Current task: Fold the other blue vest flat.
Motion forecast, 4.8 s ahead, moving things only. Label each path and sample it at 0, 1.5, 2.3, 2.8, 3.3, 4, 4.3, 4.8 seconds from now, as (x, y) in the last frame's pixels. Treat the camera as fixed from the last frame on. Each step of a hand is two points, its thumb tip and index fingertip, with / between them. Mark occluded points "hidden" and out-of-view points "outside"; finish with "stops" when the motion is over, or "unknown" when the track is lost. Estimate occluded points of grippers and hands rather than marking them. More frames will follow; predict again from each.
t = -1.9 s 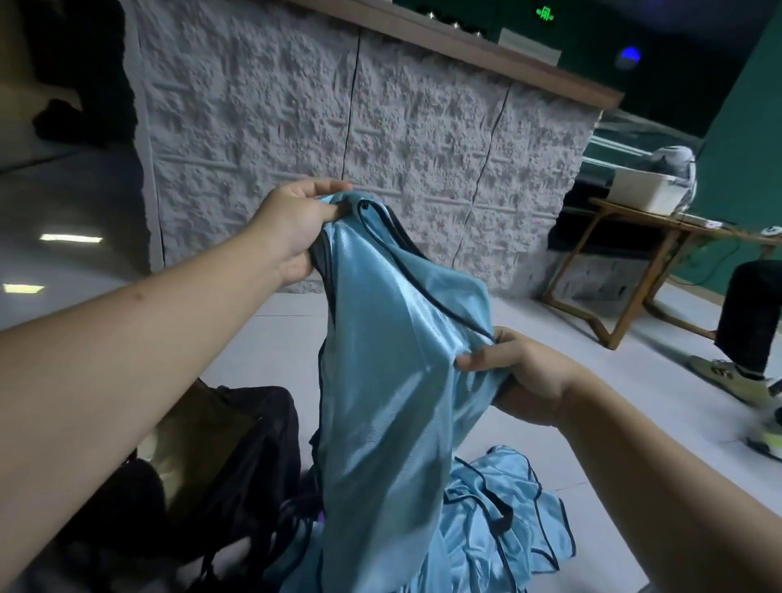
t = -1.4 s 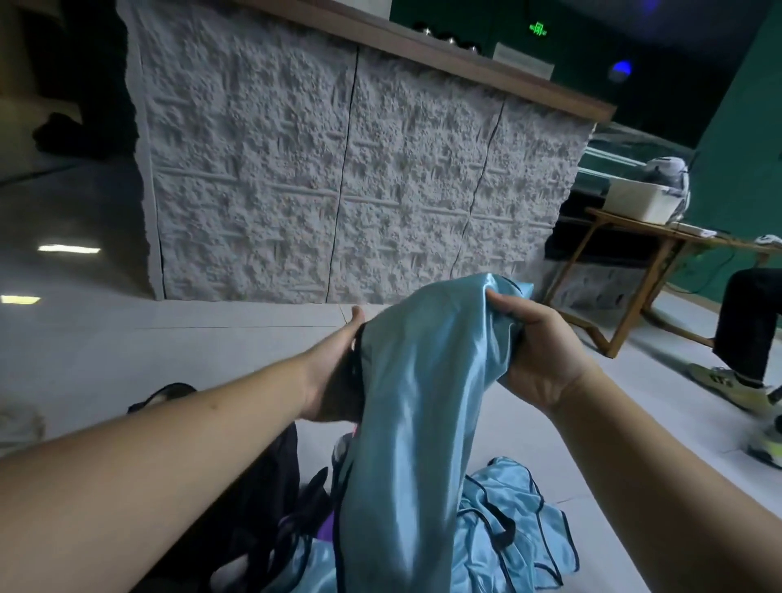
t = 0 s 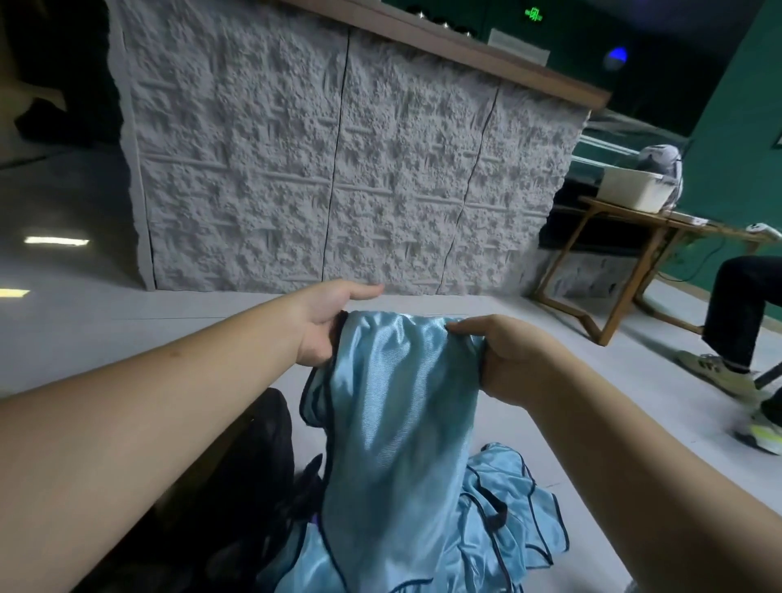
light blue satin vest with black trim: (397, 440) (380, 493) outside outside outside (402, 582) stops
light blue satin vest with black trim: (486, 532) (486, 532) (486, 532) (486, 532) (486, 532) (468, 505) (495, 504) (489, 508)
left hand: (393, 309)/(391, 329) (358, 385)/(354, 385) (313, 568)/(311, 555) outside/(349, 554) outside/(315, 573) (439, 557)/(415, 542) (425, 557)/(415, 553) (425, 444)/(431, 451)
right hand: (441, 337)/(433, 339) (438, 399)/(461, 411) (391, 560)/(389, 565) outside/(360, 544) outside/(355, 553) (483, 544)/(503, 535) (484, 546)/(485, 531) (514, 477)/(510, 473)

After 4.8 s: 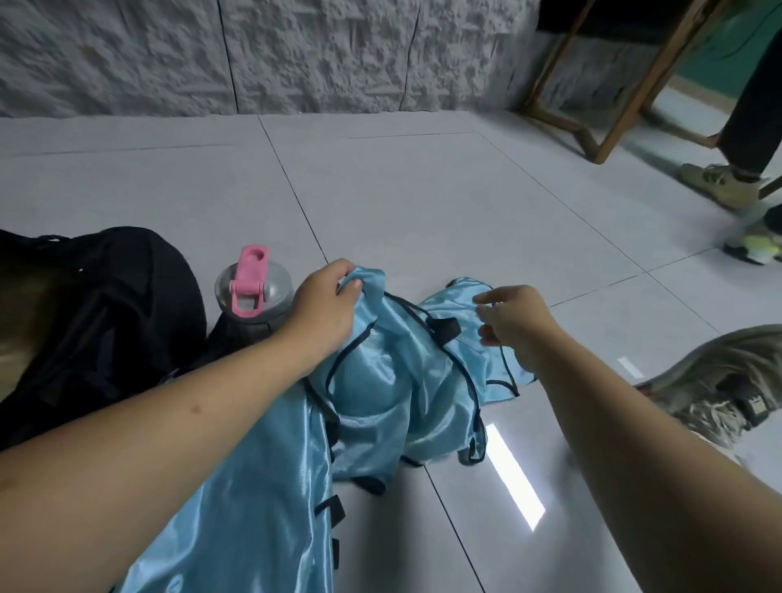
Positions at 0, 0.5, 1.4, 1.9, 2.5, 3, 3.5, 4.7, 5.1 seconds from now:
light blue satin vest with black trim: (397, 379) (377, 335) (470, 297) (444, 326) (430, 331) (420, 333) (421, 331) (357, 325) (384, 300)
left hand: (356, 282)/(365, 289) (374, 186)/(392, 180) (445, 379)/(419, 324) (380, 244)/(348, 251) (371, 239)/(389, 285) (383, 232)/(402, 266) (395, 228)/(396, 237) (311, 188)/(293, 183) (284, 175)/(250, 160)
right hand: (480, 311)/(476, 307) (454, 339)/(455, 353) (574, 138)/(527, 168) (545, 214)/(511, 237) (532, 219)/(505, 242) (501, 250)/(488, 267) (482, 252)/(487, 259) (432, 325)/(430, 322) (500, 278)/(504, 266)

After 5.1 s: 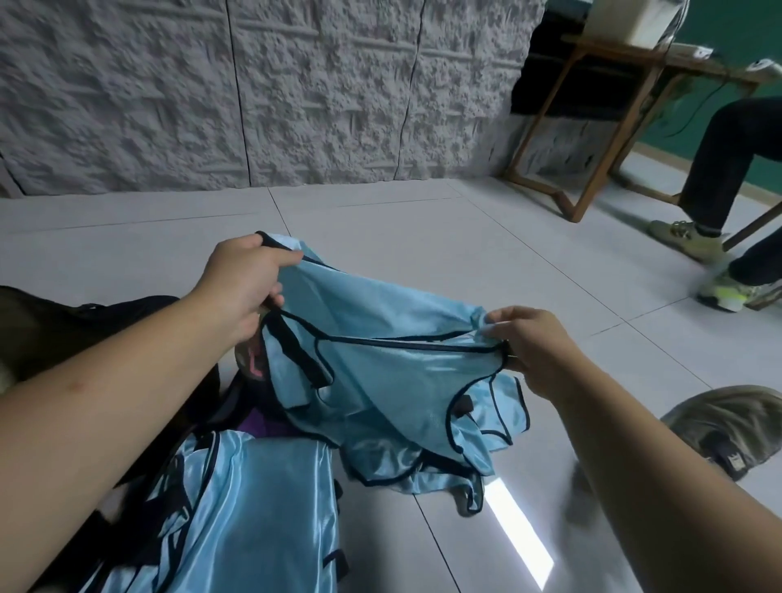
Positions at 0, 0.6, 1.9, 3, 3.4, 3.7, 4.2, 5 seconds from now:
light blue satin vest with black trim: (385, 361) (393, 391) (352, 369) (368, 369) (365, 390) (370, 355) (361, 239) (259, 210)
left hand: (302, 259)/(277, 251) (403, 274)/(393, 330) (280, 204)/(311, 235) (216, 199)/(243, 229) (233, 186)/(255, 212) (205, 129)/(213, 148) outside outside
right hand: (484, 337)/(486, 327) (409, 305)/(389, 306) (397, 471)/(407, 461) (506, 367)/(501, 366) (473, 345)/(465, 357) (537, 270)/(514, 279) outside outside

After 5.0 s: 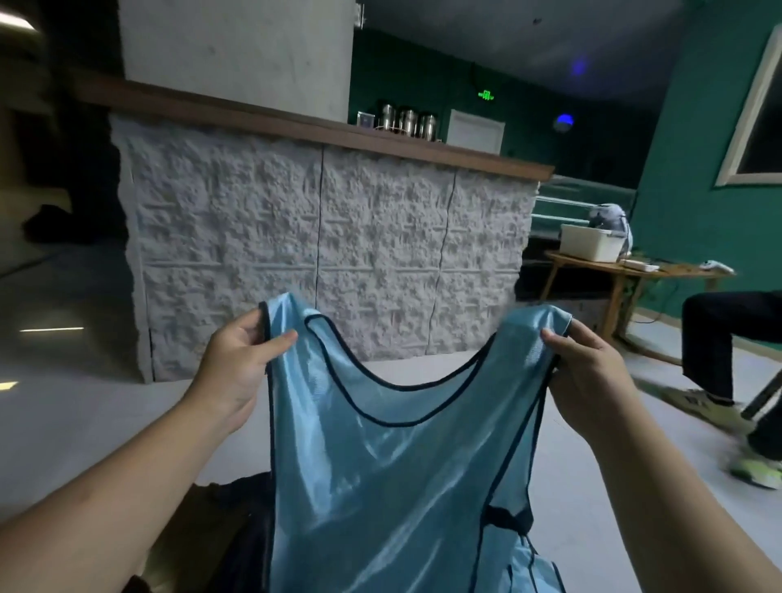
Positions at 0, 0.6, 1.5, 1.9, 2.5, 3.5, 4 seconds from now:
light blue satin vest with black trim: (397, 471) (387, 495) (400, 510) (383, 496) (368, 525) (383, 480) (411, 483)
left hand: (295, 333)/(295, 309) (320, 339)/(296, 355) (322, 360)/(305, 353) (374, 369)/(348, 385) (411, 393)/(392, 392) (360, 328)/(369, 319) (340, 331)/(360, 330)
right hand: (540, 336)/(532, 315) (519, 351)/(515, 341) (511, 372)/(516, 372) (423, 339)/(409, 380) (417, 342)/(383, 406) (417, 482)/(418, 474) (448, 413)/(439, 409)

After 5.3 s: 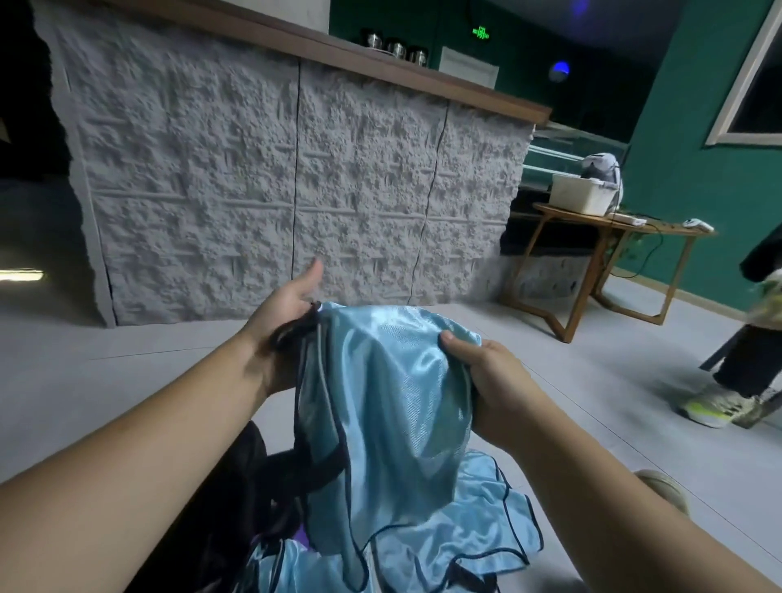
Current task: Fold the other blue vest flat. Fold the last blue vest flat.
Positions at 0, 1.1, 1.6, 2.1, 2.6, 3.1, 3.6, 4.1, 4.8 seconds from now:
light blue satin vest with black trim: (385, 428) (361, 440) (357, 464) (315, 515) outside outside outside outside outside
light blue satin vest with black trim: (477, 526) (477, 526) (477, 526) (477, 526) (477, 526) (477, 526) (477, 526) (426, 515) (431, 526)
left hand: (329, 254)/(377, 322) (367, 343)/(356, 341) (330, 369)/(320, 372) (281, 446)/(277, 436) (264, 566)/(265, 556) outside/(315, 587) outside/(298, 574) outside/(328, 575) (407, 572)/(391, 567)
right hand: (437, 341)/(423, 350) (424, 382)/(421, 360) (423, 392)/(439, 403) (390, 453)/(390, 460) (372, 563)/(369, 572) (340, 578)/(338, 535) outside/(334, 567) (432, 572)/(436, 546) (440, 506)/(449, 515)

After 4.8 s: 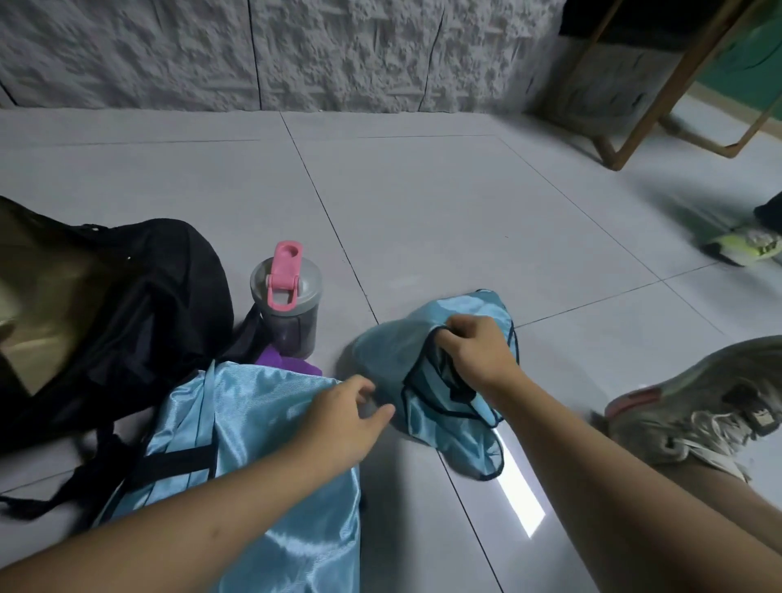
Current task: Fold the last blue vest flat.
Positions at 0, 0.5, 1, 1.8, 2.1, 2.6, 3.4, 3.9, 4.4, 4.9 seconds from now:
light blue satin vest with black trim: (434, 373) (428, 361) (440, 340) (443, 342) (451, 335) (455, 308) (470, 270) (368, 109) (304, 23) (353, 149)
left hand: (394, 406)/(375, 398) (359, 350)/(365, 349) (339, 359)/(348, 365) (392, 338)/(371, 351) (440, 350)/(422, 339) (347, 358)/(353, 339) (270, 17)/outside unknown
right hand: (442, 338)/(455, 348) (476, 275)/(497, 283) (517, 264)/(526, 257) (444, 231)/(444, 250) (461, 197)/(433, 194) (607, 113)/(576, 105) outside/(753, 1) unknown

